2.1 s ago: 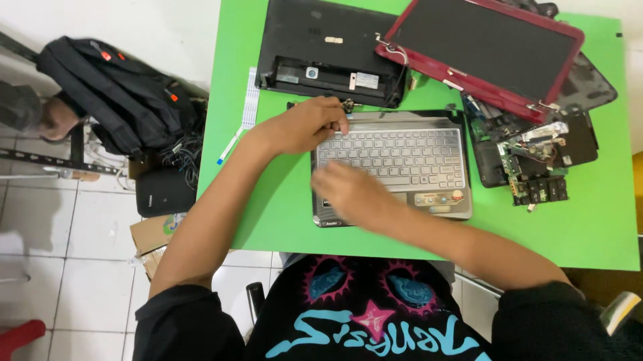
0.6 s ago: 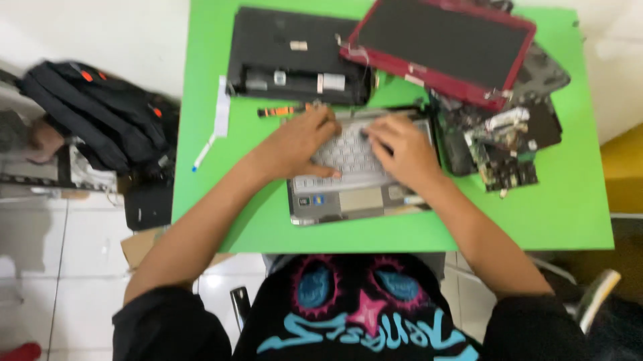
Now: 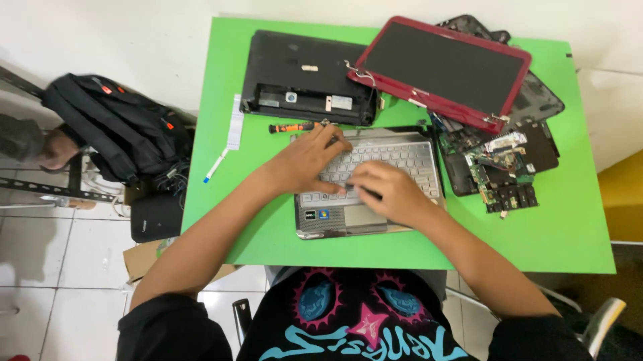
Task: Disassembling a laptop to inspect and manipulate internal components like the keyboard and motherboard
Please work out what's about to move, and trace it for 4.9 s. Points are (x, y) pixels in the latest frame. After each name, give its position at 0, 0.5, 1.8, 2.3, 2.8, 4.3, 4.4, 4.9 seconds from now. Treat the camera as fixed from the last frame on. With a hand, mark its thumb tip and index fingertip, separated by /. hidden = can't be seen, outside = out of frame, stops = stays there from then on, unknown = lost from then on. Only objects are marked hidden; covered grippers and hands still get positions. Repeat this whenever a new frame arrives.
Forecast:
small black cloth: (368, 191) (370, 190) (401, 175) (386, 183) (394, 163) (316, 222) (317, 219) (379, 210)
right hand: (358, 184)/(353, 180) (360, 184)/(355, 180) (384, 170)/(380, 166) (373, 183)/(369, 177) (382, 160)/(378, 154) (312, 231)/(305, 232) (319, 232)/(312, 233) (367, 217)/(368, 215)

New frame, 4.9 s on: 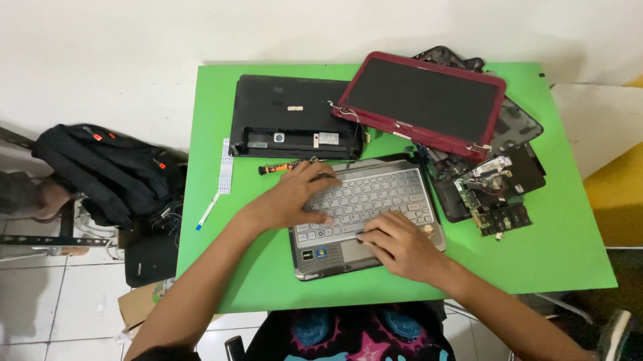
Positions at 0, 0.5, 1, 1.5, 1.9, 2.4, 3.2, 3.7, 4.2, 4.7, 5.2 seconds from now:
silver laptop base with keyboard: (364, 215) (364, 214) (364, 215) (361, 216) (339, 222) (339, 223) (340, 221) (339, 219) (347, 223) stops
small black cloth: (374, 244) (387, 254) (424, 236) (420, 261) (422, 257) (396, 260) (357, 263) (412, 232) (364, 170) (358, 192) (363, 219)
left hand: (333, 227)/(337, 187) (338, 241)/(346, 185) (339, 240)/(346, 185) (338, 241)/(344, 185) (315, 247)/(325, 188) (308, 246)/(332, 191) (311, 244)/(332, 192) (314, 244)/(333, 193) (322, 247)/(338, 195) stops
right hand: (363, 252)/(363, 250) (376, 250)/(378, 249) (405, 234)/(407, 232) (407, 251)/(407, 250) (407, 248)/(407, 246) (398, 176)/(399, 175) (354, 266)/(355, 269) (406, 230)/(408, 230) (362, 168)/(364, 169) (348, 186)/(349, 183) (355, 218)/(353, 217)

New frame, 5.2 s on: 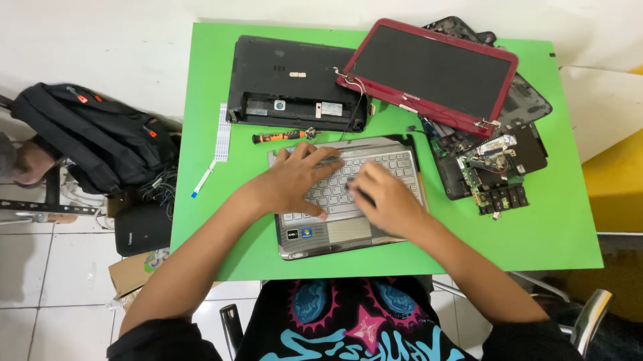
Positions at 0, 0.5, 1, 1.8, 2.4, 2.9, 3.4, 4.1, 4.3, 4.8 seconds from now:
small black cloth: (363, 195) (373, 223) (381, 210) (363, 182) (354, 232) (372, 231) (400, 223) (403, 184) (394, 184) (384, 197)
left hand: (324, 218)/(338, 168) (322, 218)/(339, 167) (323, 218)/(335, 166) (323, 221)/(321, 171) (323, 222)/(318, 172) (321, 221)/(319, 174) (320, 221)/(318, 173) (314, 217)/(324, 167) stops
right hand: (354, 193)/(353, 191) (367, 219)/(364, 217) (376, 208)/(372, 206) (358, 183)/(356, 181) (346, 233)/(349, 232) (366, 237)/(368, 237) (390, 223)/(390, 224) (394, 182)/(394, 174) (407, 173)/(405, 162) (479, 148)/(467, 162)

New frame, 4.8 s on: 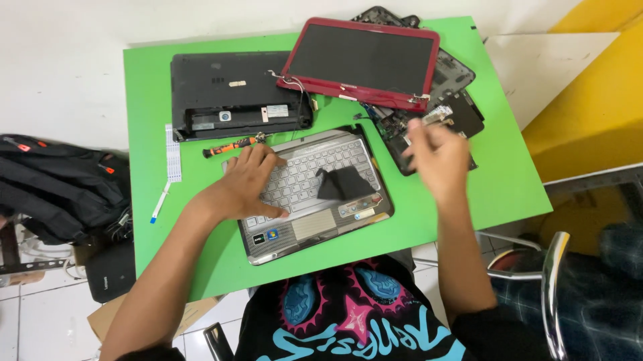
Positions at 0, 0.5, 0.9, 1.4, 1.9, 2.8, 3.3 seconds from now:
red-framed laptop screen: (362, 62) (360, 63) (368, 49) (412, 56) (405, 67) (375, 56) (497, 28)
right hand: (417, 121)/(411, 136) (416, 49)/(438, 62) (437, 24)/(446, 22) (485, 68)/(493, 71) (456, 88)/(471, 92) (375, 95)/(363, 91) (530, 63)/(538, 67)

